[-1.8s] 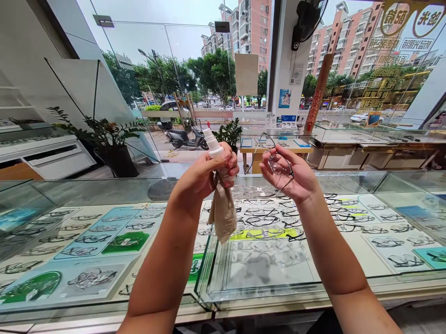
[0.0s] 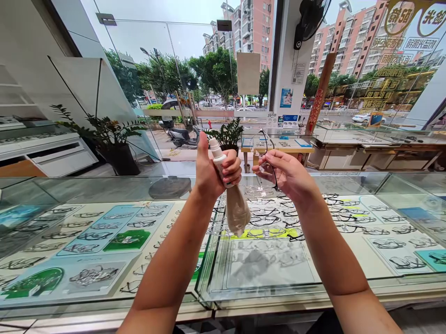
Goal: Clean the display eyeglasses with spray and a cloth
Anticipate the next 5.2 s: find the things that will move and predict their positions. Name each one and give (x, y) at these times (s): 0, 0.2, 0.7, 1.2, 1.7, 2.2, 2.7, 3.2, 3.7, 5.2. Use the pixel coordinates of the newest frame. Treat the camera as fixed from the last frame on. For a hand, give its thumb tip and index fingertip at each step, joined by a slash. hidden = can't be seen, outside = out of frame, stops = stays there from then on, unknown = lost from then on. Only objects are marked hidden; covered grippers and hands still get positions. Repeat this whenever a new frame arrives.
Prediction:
black half-rim eyeglasses: (267, 161) (266, 162) (258, 168) (268, 157) (271, 158) (270, 157) (268, 157) (271, 153) (273, 153) (261, 163)
small white spray bottle: (220, 161) (226, 164) (235, 165) (244, 166) (185, 177) (200, 192) stops
beige cleaning cloth: (237, 209) (232, 208) (232, 204) (234, 205) (189, 200) (170, 208) (170, 208) (185, 200) (217, 183) (249, 197)
left hand: (203, 123)/(222, 165) (217, 133)/(228, 172) (236, 143)/(235, 177) (249, 153)/(242, 180) (190, 171)/(186, 171) (210, 190)/(205, 191) (211, 192)/(205, 193) unknown
right hand: (264, 154)/(268, 160) (263, 156)/(264, 162) (255, 164)/(258, 169) (267, 150)/(268, 155) (269, 148)/(271, 155) (266, 149)/(268, 156) (266, 151)/(268, 157) (268, 150)/(270, 155) (274, 148)/(275, 154) (262, 163)/(263, 167)

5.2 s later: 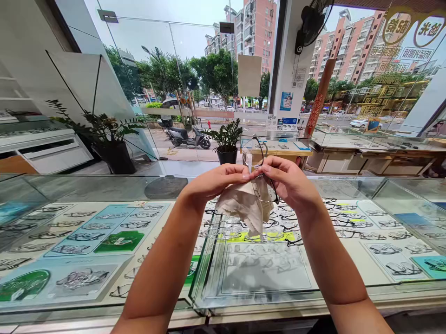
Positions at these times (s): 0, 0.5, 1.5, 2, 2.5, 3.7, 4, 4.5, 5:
black half-rim eyeglasses: (261, 167) (262, 167) (265, 163) (260, 165) (269, 157) (270, 153) (273, 151) stops
beige cleaning cloth: (248, 201) (239, 204) (243, 199) (243, 196) (256, 191) (263, 199) (263, 194) (265, 195) (269, 197)
left hand: (253, 178)/(244, 184) (243, 173)/(232, 174) (254, 166)/(238, 166) (253, 169)/(238, 168) (260, 184)/(260, 189) (274, 191)/(266, 184) (280, 184)/(276, 173) (269, 164)/(272, 162) (278, 184)/(278, 167)
right hand: (262, 167)/(263, 171) (263, 166)/(264, 170) (260, 161)/(262, 165) (255, 163)/(258, 167) (264, 155)/(268, 158) (270, 158)/(273, 161) (275, 154)/(277, 159) (269, 159)/(274, 164) (275, 152)/(276, 160)

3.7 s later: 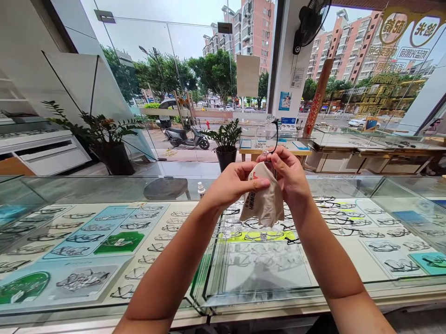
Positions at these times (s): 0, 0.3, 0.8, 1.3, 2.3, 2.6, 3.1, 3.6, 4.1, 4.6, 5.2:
beige cleaning cloth: (263, 197) (264, 192) (265, 193) (270, 195) (267, 191) (264, 192) (267, 194) (264, 193) (266, 193) (267, 192) (259, 184)
left hand: (275, 189)/(266, 183) (280, 182)/(276, 172) (269, 162)/(271, 161) (278, 182)/(278, 166) (273, 167)/(269, 157) (268, 163)/(271, 172) (276, 180)/(273, 166) (268, 165)/(266, 178) (269, 168)/(269, 163) (271, 176)/(270, 178) (260, 157)/(264, 168)

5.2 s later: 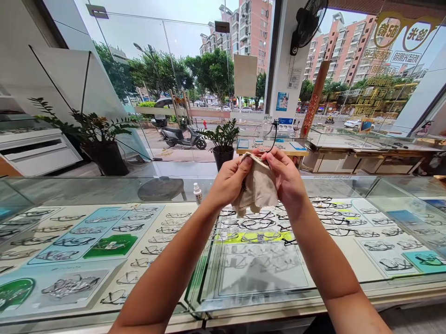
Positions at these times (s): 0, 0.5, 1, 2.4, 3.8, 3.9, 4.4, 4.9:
black half-rim eyeglasses: (267, 149) (255, 166) (252, 171) (252, 170) (254, 176) (253, 176) (256, 173) (253, 178)
beige cleaning cloth: (256, 186) (238, 182) (226, 183) (235, 181) (242, 192) (245, 191) (242, 185) (239, 191)
left hand: (256, 158)/(260, 169) (235, 143)/(241, 160) (231, 142)/(230, 157) (244, 169)/(243, 160) (253, 158)/(245, 166) (247, 151)/(243, 168) (248, 171)/(247, 161) (253, 160)/(244, 166)
right hand: (265, 155)/(266, 161) (254, 173)/(259, 177) (249, 173)/(257, 177) (247, 171)/(255, 179) (249, 177)/(245, 183) (247, 180)/(244, 186) (256, 173)/(257, 177) (249, 182)/(243, 182)

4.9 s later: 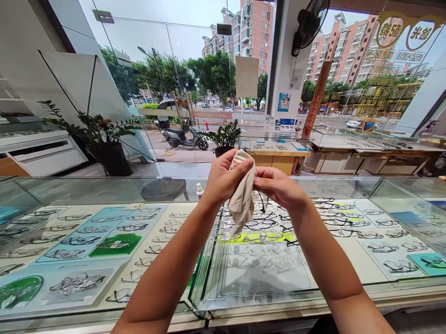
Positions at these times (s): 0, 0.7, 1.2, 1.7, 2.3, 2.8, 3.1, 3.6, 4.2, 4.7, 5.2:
black half-rim eyeglasses: (256, 178) (258, 174) (253, 175) (268, 165) (271, 166) (273, 172) (273, 172) (269, 161) (251, 138) (253, 140) (253, 141)
beige cleaning cloth: (242, 191) (246, 190) (240, 191) (220, 185) (222, 183) (230, 169) (229, 169) (219, 167) (203, 162) (204, 162) (206, 159)
left hand: (257, 160)/(247, 167) (259, 168)/(250, 162) (239, 145)/(238, 166) (230, 147)/(226, 152) (244, 166)/(232, 164) (263, 182)/(254, 144) (263, 182)/(254, 148) (258, 175)/(242, 141) (238, 154)/(213, 129) (241, 155)/(215, 134) (239, 154)/(222, 134)
right hand: (252, 182)/(246, 183) (257, 175)/(257, 179) (251, 177)/(254, 183) (266, 164)/(268, 169) (271, 163)/(272, 169) (274, 170)/(277, 178) (273, 170)/(276, 178) (291, 147)/(289, 149) (283, 160)/(292, 135) (274, 158)/(286, 136) (275, 155)/(281, 135)

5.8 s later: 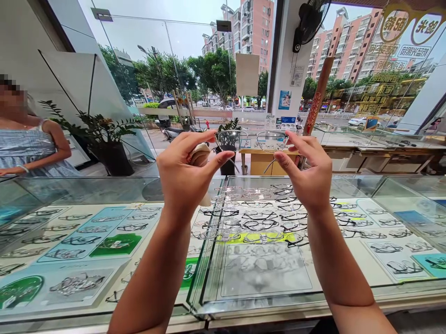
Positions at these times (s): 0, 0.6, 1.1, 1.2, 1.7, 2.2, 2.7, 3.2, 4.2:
black half-rim eyeglasses: (252, 139) (251, 140) (251, 139) (251, 139) (252, 138) (251, 137) (247, 137) (249, 137) (259, 145)
beige cleaning cloth: (199, 158) (200, 156) (200, 156) (200, 156) (202, 157) (206, 156) (208, 159) (211, 160) (219, 163)
left hand: (234, 152)/(221, 134) (235, 154)/(223, 135) (235, 153)/(223, 133) (235, 153)/(223, 133) (237, 155)/(223, 132) (238, 155)/(219, 129) (241, 154)/(218, 128) (242, 153)/(219, 132) (249, 159)/(227, 137)
right hand: (276, 153)/(280, 131) (276, 154)/(280, 132) (275, 155)/(278, 133) (275, 154)/(278, 134) (275, 154)/(280, 131) (276, 154)/(282, 129) (273, 156)/(281, 131) (274, 153)/(282, 126) (294, 143)/(291, 144)

